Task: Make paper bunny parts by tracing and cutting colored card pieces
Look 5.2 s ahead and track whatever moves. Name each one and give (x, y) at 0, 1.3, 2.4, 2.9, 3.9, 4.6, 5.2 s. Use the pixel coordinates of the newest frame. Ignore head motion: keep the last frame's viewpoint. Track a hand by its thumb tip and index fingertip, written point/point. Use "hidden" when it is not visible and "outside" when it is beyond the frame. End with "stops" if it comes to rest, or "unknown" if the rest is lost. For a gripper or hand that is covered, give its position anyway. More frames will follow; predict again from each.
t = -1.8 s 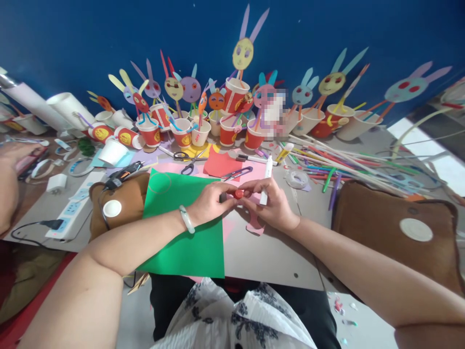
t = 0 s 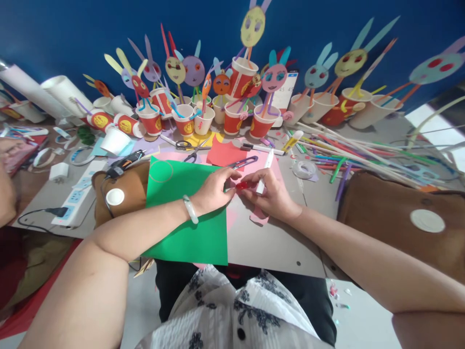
white marker pen: (266, 171) (273, 178) (272, 176) (271, 177) (274, 175) (280, 168) (263, 178)
pink card sheet: (243, 202) (243, 202) (243, 202) (243, 202) (243, 202) (243, 202) (245, 187)
left hand: (234, 188)/(241, 179) (238, 190)/(244, 190) (237, 190)/(244, 174) (235, 189)/(240, 187) (236, 191)/(240, 190) stops
right hand: (241, 190)/(249, 184) (261, 176)/(254, 167) (258, 174)/(253, 171) (259, 174)/(254, 172) (262, 172)/(255, 171) (262, 171)/(258, 167) (249, 220)/(247, 190)

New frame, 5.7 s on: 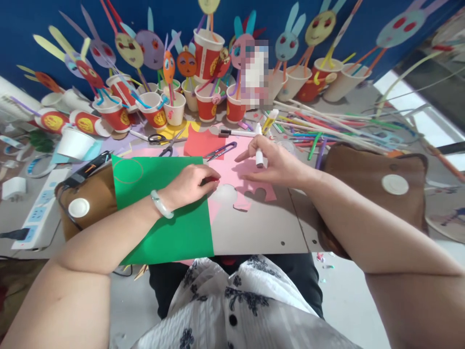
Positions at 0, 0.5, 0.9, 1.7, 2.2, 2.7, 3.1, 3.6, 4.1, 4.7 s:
white marker pen: (259, 150) (249, 156) (248, 156) (247, 156) (258, 157) (275, 198) (268, 215) (260, 218) stops
small red paper circle: (216, 180) (229, 186) (242, 197) (246, 200) (244, 199) stops
pink card sheet: (232, 173) (232, 167) (229, 167) (232, 169) (234, 166) (242, 172) stops
black marker cap: (206, 180) (211, 183) (230, 191) (230, 200) (230, 198) stops
left hand: (217, 182)/(220, 181) (231, 187)/(232, 182) (247, 200)/(249, 192) (249, 205)/(250, 203) (247, 204)/(250, 200) (245, 204)/(249, 201) (242, 204)/(249, 201) (242, 201)/(248, 202) (240, 201)/(248, 201) (236, 197)/(248, 202)
right hand: (239, 176)/(249, 158) (246, 186)/(241, 171) (245, 185)/(239, 170) (250, 185)/(239, 170) (257, 182)/(249, 170) (247, 211)/(253, 207) (253, 225)/(247, 227) (248, 229)/(239, 228) (255, 231)/(241, 229) (253, 229)/(241, 228)

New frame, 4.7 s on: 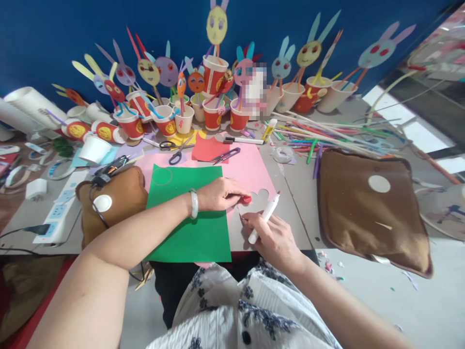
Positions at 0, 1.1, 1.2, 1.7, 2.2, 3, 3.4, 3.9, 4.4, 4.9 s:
white marker pen: (264, 218) (264, 218) (265, 218) (265, 219) (266, 217) (284, 225) (275, 216) (272, 216) (270, 220) (261, 229)
left hand: (241, 197)/(252, 201) (249, 203)/(252, 200) (249, 203)/(252, 200) (249, 203)/(249, 201) (249, 202)/(251, 199) (245, 202)/(247, 199) (246, 202)/(247, 201) (243, 200)/(246, 200) stops
right hand: (258, 227)/(247, 226) (262, 230)/(246, 226) (262, 230)/(246, 226) (258, 228)/(246, 226) (252, 226)/(248, 228) (272, 220)/(270, 217) (264, 213)/(263, 212) (261, 212)/(261, 210) (260, 216)/(259, 215) (255, 224)/(249, 221)

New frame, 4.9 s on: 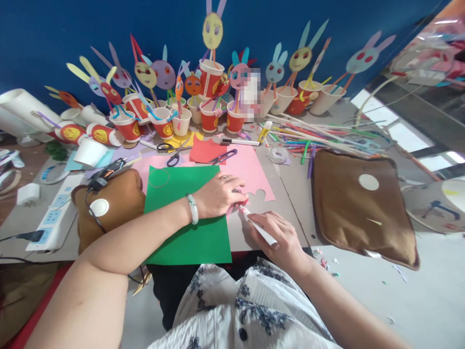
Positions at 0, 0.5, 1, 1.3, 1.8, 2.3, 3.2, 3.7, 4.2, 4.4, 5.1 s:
white marker pen: (259, 229) (252, 227) (269, 226) (285, 196) (257, 173) (250, 175) (276, 175) (259, 190) (281, 186) stops
small red paper circle: (243, 202) (245, 201) (245, 202) (245, 202) (242, 204) (242, 202) (242, 202) (240, 202) (257, 195) stops
left hand: (239, 199)/(246, 199) (239, 198)/(245, 199) (241, 199)/(245, 200) (239, 201)/(244, 199) (238, 205)/(244, 200) (238, 204)/(243, 199) (237, 205)/(245, 200) (240, 203)/(246, 199) (236, 199)/(244, 190) (235, 199)/(244, 189) (231, 197)/(231, 193)
right hand: (253, 224)/(248, 221) (257, 227)/(239, 215) (262, 223)/(255, 220) (273, 195)/(272, 193) (244, 174)/(255, 185) (240, 178)/(248, 187) (262, 170)/(262, 176) (239, 200)/(251, 192) (258, 194)/(267, 185) (261, 193)/(271, 187) (261, 193)/(273, 189)

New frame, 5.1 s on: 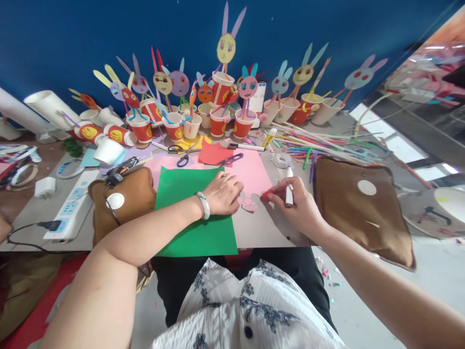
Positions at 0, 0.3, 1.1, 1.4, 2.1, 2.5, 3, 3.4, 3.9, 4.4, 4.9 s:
white marker pen: (289, 188) (290, 188) (303, 183) (312, 187) (294, 187) (291, 187) (290, 185) (294, 189) (298, 187) stops
small red paper circle: (265, 197) (265, 196) (276, 193) (283, 195) (275, 196) stops
left hand: (238, 198)/(238, 194) (237, 195)/(239, 192) (239, 205)/(248, 201) (240, 205)/(248, 202) (240, 205)/(246, 202) (242, 205)/(246, 203) (247, 204)/(251, 200) (252, 206)/(254, 198) (260, 203)/(265, 198) (261, 201)/(272, 197) (259, 202)/(275, 196)
right hand: (267, 194)/(279, 190) (268, 194)/(279, 191) (279, 190)/(291, 185) (285, 195)/(298, 189) (277, 198)/(283, 191) (278, 199)/(283, 192) (277, 197)/(283, 192) (279, 199)/(285, 192) (277, 199)/(289, 190) stops

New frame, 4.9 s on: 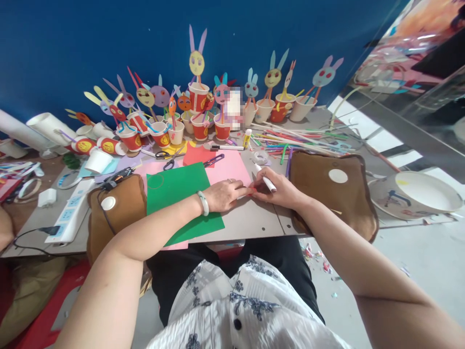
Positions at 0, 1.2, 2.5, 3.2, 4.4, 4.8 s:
white marker pen: (267, 179) (268, 180) (270, 171) (264, 174) (294, 189) (260, 214)
right hand: (252, 193)/(259, 183) (258, 188)/(253, 179) (265, 170)/(258, 173) (258, 174)/(256, 183) (274, 189)/(274, 193) (262, 214)/(252, 209)

